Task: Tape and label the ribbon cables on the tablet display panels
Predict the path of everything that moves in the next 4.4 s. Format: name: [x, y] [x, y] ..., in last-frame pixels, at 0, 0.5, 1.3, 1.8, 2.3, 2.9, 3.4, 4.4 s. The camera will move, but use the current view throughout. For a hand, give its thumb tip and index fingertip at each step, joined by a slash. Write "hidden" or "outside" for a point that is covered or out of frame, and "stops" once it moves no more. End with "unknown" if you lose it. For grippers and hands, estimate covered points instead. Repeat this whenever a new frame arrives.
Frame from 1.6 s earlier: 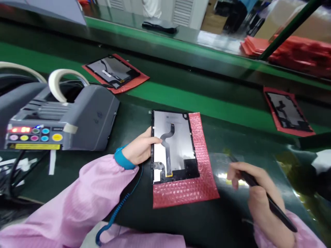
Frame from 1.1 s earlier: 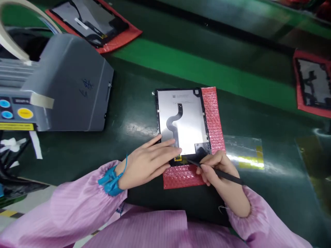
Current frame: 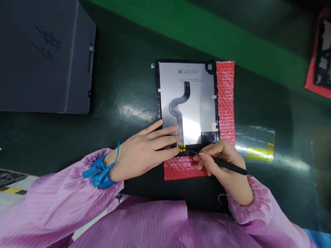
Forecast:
tablet display panel on red bubble wrap: [187, 108] [186, 110] [186, 110] [186, 110] [186, 108] [187, 110] [195, 18] outside
black tweezers: [218, 162] [229, 162] [226, 154] [198, 97] [194, 95] [243, 123] [267, 162] [291, 146]
white tape strip: outside outside [180, 164] [171, 104] [166, 101] [165, 33] outside outside
left hand: [167, 154]/[183, 158] [146, 161]/[162, 138] [192, 193]/[208, 166] [153, 109]/[160, 114] [160, 125]/[171, 121] [175, 170]/[194, 153] [212, 63]/[215, 49] [194, 145]/[216, 140]
right hand: [199, 156]/[207, 161] [222, 155]/[221, 154] [184, 173]/[216, 160] [168, 112]/[193, 103] [166, 108]/[189, 101] [217, 120]/[235, 118] [244, 161]/[250, 156] [274, 133]/[267, 135]

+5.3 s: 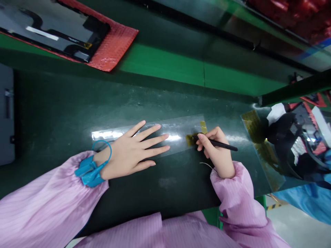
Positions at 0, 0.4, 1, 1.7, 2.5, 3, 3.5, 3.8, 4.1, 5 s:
black tweezers: [216, 143] [213, 146] [215, 145] [224, 124] [211, 122] [209, 122] [215, 127] [192, 142] [190, 134] [221, 128]
small yellow tape piece: [191, 140] [190, 140] [190, 140] [206, 115] [193, 117] [195, 119] [193, 117] hidden hidden hidden
left hand: [156, 161]/[170, 148] [155, 161]/[170, 149] [155, 160]/[171, 149] [114, 114]/[128, 111] [117, 104]/[124, 98] [44, 187]/[57, 170] unknown
right hand: [197, 134]/[205, 140] [197, 140]/[206, 141] [195, 138]/[203, 143] [222, 116]/[215, 119] [208, 115]/[202, 116] [206, 118]/[203, 119] [208, 124]/[201, 120] [176, 145]/[182, 137] [179, 135]/[178, 127] [221, 116]/[209, 115]

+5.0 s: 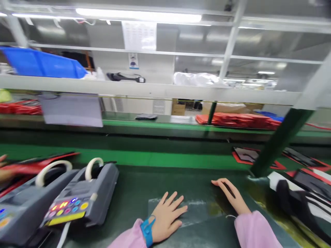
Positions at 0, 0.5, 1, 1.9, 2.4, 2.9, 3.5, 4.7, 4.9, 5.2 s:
tablet display panel on red bubble wrap: [247, 155] [247, 155] [247, 155] [247, 155] [247, 155] [247, 155] [247, 155] [165, 169] [156, 180] [160, 192]
black tweezers: [226, 193] [218, 184] [226, 186] hidden hidden [229, 200] [226, 192] [174, 191] [165, 226] [203, 205]
white tape strip: hidden hidden [144, 175] [149, 185] [149, 185] [149, 185] [147, 182] [148, 182] [142, 182] [144, 184]
right hand: [218, 183]/[215, 185] [206, 182]/[209, 176] [216, 186]/[220, 175] unknown

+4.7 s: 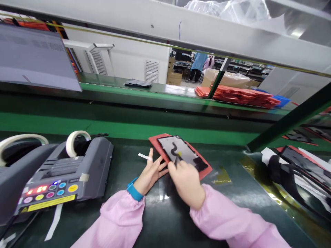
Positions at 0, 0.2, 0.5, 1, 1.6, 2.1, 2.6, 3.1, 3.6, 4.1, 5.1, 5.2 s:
tablet display panel on red bubble wrap: [181, 154] [171, 164] [170, 174] [166, 167] [167, 167] [166, 166] [166, 166] [166, 166] [165, 166] [165, 166] [159, 170] [159, 170]
black tweezers: [175, 167] [167, 199] [211, 183] [198, 187] [193, 195] [192, 196] [192, 196] [192, 195] [192, 196] [192, 196] [177, 165] [175, 162]
small yellow tape piece: hidden hidden [188, 171] [174, 189] [169, 192] [169, 192] [169, 191] [169, 191] [169, 191] [170, 191] [168, 198] [168, 198]
left hand: [159, 159]/[150, 148] [163, 165]/[147, 147] [162, 173]/[152, 152] [169, 181]/[173, 169] [169, 186]/[171, 165] [170, 186]/[171, 165] [173, 185]/[170, 164] [172, 185]/[169, 164] [170, 185]/[170, 163] [171, 185]/[170, 163] [162, 183]/[171, 179] [159, 182]/[170, 174]
right hand: [174, 167]/[171, 171] [161, 192]/[163, 195] [202, 174]/[199, 179] [188, 185]/[194, 188] [182, 197]/[189, 197] [182, 198]/[188, 197] [181, 199]/[188, 199] [182, 198]/[188, 196] [182, 199]/[189, 198] [181, 199]/[189, 198] [159, 174]/[172, 168] [157, 172]/[171, 167]

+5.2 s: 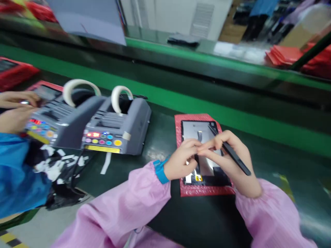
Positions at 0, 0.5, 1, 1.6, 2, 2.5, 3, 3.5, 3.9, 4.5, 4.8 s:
tablet display panel on red bubble wrap: [203, 153] [204, 156] [202, 146] [202, 146] [202, 146] [202, 147] [218, 132] [198, 90] [182, 83] stops
tablet display panel on red bubble wrap: hidden hidden outside outside outside outside outside outside [325, 120] [277, 125] [243, 143]
black tweezers: [230, 149] [289, 147] [213, 141] [206, 141] [205, 142] [211, 131] [266, 185] [301, 184] [312, 136] [268, 168] [278, 199]
white tape strip: hidden [231, 143] [193, 146] [190, 146] [190, 145] [196, 140] [186, 91] stops
left hand: [193, 160]/[208, 156] [213, 188]/[218, 179] [217, 206]/[223, 187] [216, 203]/[220, 182] [215, 200]/[220, 177] [213, 200]/[218, 174] [208, 158]/[217, 148] [207, 100]/[201, 90] [231, 113]/[235, 111] [249, 126]/[242, 120] [217, 132]/[212, 124]
right hand: [200, 152]/[219, 153] [238, 139]/[266, 137] [196, 148]/[207, 144] [192, 144]/[202, 143] [190, 147]/[201, 143] [200, 129]/[207, 128] [251, 179]/[254, 175] [284, 177]/[284, 173] [323, 140]/[311, 134] [261, 156]/[254, 157] [264, 192]/[270, 193]

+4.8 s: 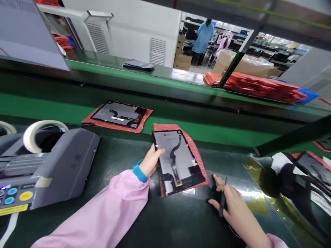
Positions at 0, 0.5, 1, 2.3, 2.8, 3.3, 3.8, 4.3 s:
tablet display panel on red bubble wrap: [177, 160] [165, 171] [172, 166] [163, 171] [163, 175] [158, 179] stops
black tweezers: [223, 198] [206, 181] [248, 180] [251, 183] [249, 182] [214, 197] [190, 208] [189, 206]
small yellow tape piece: hidden hidden [225, 172] [225, 175] [226, 175] [186, 186] [165, 197] [165, 197]
left hand: [167, 151]/[164, 143] [151, 158]/[152, 151] [151, 165]/[146, 144] [157, 210]/[171, 193] [157, 209]/[171, 191] [158, 213]/[171, 194] [159, 211]/[169, 190] [159, 211]/[168, 190]
right hand: [213, 196]/[217, 195] [196, 181]/[199, 178] [239, 169]/[238, 173] [232, 170]/[243, 179] [230, 171]/[239, 180] [198, 184]/[210, 195] [171, 196]/[181, 205] [171, 195]/[181, 204]

